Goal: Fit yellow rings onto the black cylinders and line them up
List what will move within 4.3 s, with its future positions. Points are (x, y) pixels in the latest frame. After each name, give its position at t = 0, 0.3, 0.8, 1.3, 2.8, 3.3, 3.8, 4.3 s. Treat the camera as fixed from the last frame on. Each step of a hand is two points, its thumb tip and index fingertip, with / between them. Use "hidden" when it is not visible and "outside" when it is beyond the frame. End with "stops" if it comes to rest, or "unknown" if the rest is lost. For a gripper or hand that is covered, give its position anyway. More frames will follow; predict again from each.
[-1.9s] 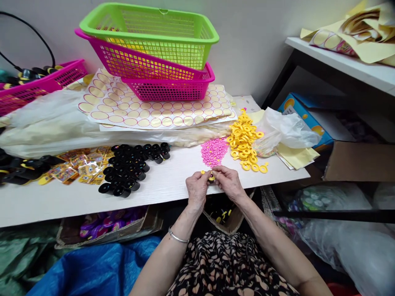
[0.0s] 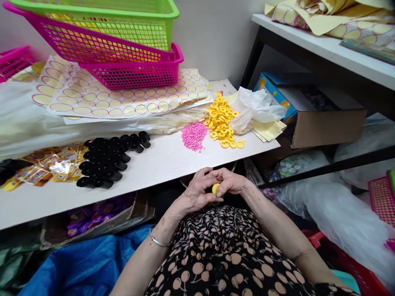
yellow ring with tab: (216, 189) (221, 193) (214, 193) (207, 187) hidden hidden hidden hidden
black cylinder: (144, 138) (144, 138) (144, 138) (142, 140) (191, 156) (193, 157) (191, 157) (189, 157)
left hand: (221, 200)/(224, 189) (226, 202)/(227, 193) (221, 204)/(219, 194) (143, 147)/(138, 146) (193, 160)/(191, 153) (195, 160)/(194, 153) (194, 160)/(195, 155) (195, 159)/(194, 152)
right hand: (219, 196)/(207, 185) (222, 202)/(211, 187) (214, 203)/(204, 187) (211, 188)/(204, 184) (204, 152)/(203, 153) (200, 152)/(198, 154) (192, 153)/(192, 157) (194, 153)/(193, 155)

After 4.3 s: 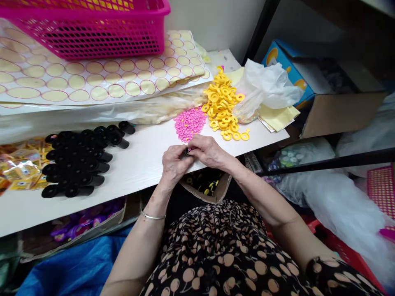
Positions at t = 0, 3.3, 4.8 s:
left hand: (192, 157)/(191, 147) (177, 163)/(178, 149) (239, 229)/(243, 217)
right hand: (192, 150)/(190, 153) (193, 178)/(194, 178) (234, 244)/(220, 210)

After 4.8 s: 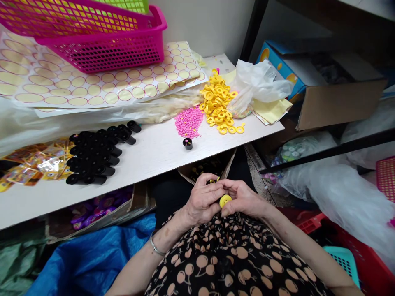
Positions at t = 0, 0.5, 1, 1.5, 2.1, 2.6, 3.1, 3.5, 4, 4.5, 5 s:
black cylinder: (219, 201) (213, 194) (212, 193) (209, 190) (209, 188) (209, 184) (202, 176) hidden hidden hidden hidden
yellow ring with tab: (225, 201) (222, 194) (220, 193) (217, 188) (215, 186) (213, 183) (207, 175) hidden hidden hidden hidden
yellow ring with tab: (240, 129) (240, 129) (240, 129) (240, 129) (240, 129) (240, 129) (240, 129) (240, 129) (239, 128) (221, 142) (196, 159)
left hand: (228, 205)/(232, 195) (226, 200)/(225, 189) (224, 196)/(224, 187) (217, 193)/(218, 184) (215, 193)/(216, 183) (208, 190)/(212, 180) (205, 186)/(206, 175) (188, 152)/(180, 144) (196, 147)/(191, 140) (194, 149)/(188, 139) (193, 154)/(197, 161)
right hand: (223, 217)/(212, 191) (218, 202)/(211, 183) (217, 202)/(211, 183) (216, 198)/(217, 183) (216, 192)/(213, 184) (211, 190)/(207, 185) (204, 181)/(202, 176) (209, 183)/(207, 182) (239, 131)/(237, 126) (225, 139)/(219, 140) (196, 166)/(195, 159)

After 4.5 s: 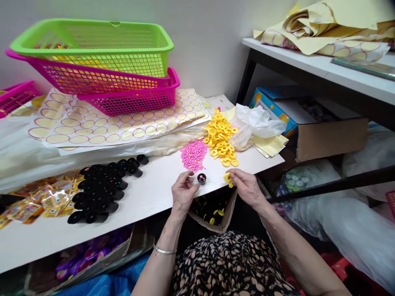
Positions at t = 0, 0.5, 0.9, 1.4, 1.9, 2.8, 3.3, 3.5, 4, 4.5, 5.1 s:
black cylinder: (202, 178) (202, 178) (202, 178) (200, 178) (202, 179) (201, 181) (201, 178) (200, 175) (202, 183) (210, 202) (222, 213)
yellow ring with tab: (228, 178) (204, 197) (205, 179) (202, 176) (202, 178) (201, 179) (203, 176) (203, 173) (207, 180) (220, 200) (232, 214)
left hand: (202, 184)/(196, 174) (202, 192)/(205, 198) (197, 184)/(200, 186) (199, 173)/(201, 175) (201, 173)/(201, 174) (201, 173)/(201, 175) (203, 170)/(202, 176) (203, 169)/(201, 174) (206, 191)/(207, 178) (218, 205)/(221, 195) (236, 222)/(235, 211)
right hand: (232, 175)/(226, 176) (205, 205)/(203, 197) (205, 184)/(204, 180) (201, 180)/(203, 179) (203, 171)/(201, 175) (201, 173)/(199, 177) (199, 178)/(200, 175) (197, 176)/(199, 174) (204, 183)/(205, 180) (221, 204)/(216, 195) (240, 237)/(231, 202)

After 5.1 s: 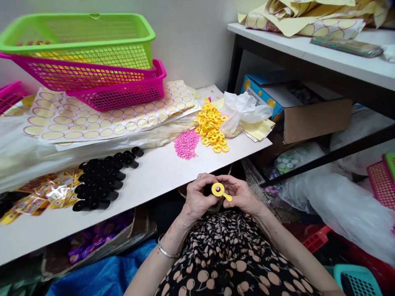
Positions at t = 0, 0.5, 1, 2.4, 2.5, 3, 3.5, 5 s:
black cylinder: (209, 190) (219, 201) (220, 199) (209, 190) (206, 190) (205, 194) (210, 205) (206, 201)
yellow ring with tab: (218, 190) (228, 202) (229, 203) (217, 189) (214, 191) (214, 193) (217, 205) (212, 200)
left hand: (221, 196)/(220, 187) (233, 206)/(234, 199) (226, 207)/(227, 188) (211, 196)/(207, 187) (208, 193)/(204, 185) (209, 203)/(209, 188) (208, 203)/(212, 203) (216, 206)/(214, 201)
right hand: (224, 207)/(217, 180) (227, 213)/(217, 191) (226, 214)/(220, 188) (214, 194)/(210, 188) (211, 197)/(208, 187) (215, 199)/(208, 186) (216, 214)/(209, 196) (213, 206)/(207, 199)

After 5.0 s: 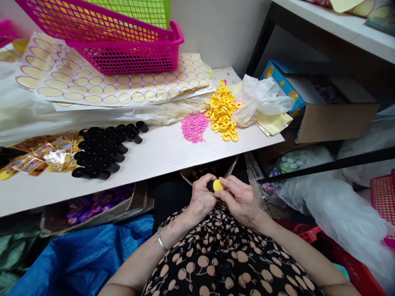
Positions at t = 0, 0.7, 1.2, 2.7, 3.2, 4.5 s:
yellow ring with tab: (218, 186) (207, 186) hidden hidden hidden hidden
black cylinder: hidden hidden (131, 134) (193, 147) stops
left hand: (219, 192)/(219, 187) (169, 168)/(170, 160) (138, 137)/(131, 138) (197, 150)/(194, 143) (198, 152)/(196, 146) (194, 152)/(196, 148)
right hand: (219, 191)/(214, 183) (213, 187)/(206, 184) (212, 185)/(209, 187) (211, 149)/(210, 151) (207, 147)/(206, 150) (194, 145)/(193, 151)

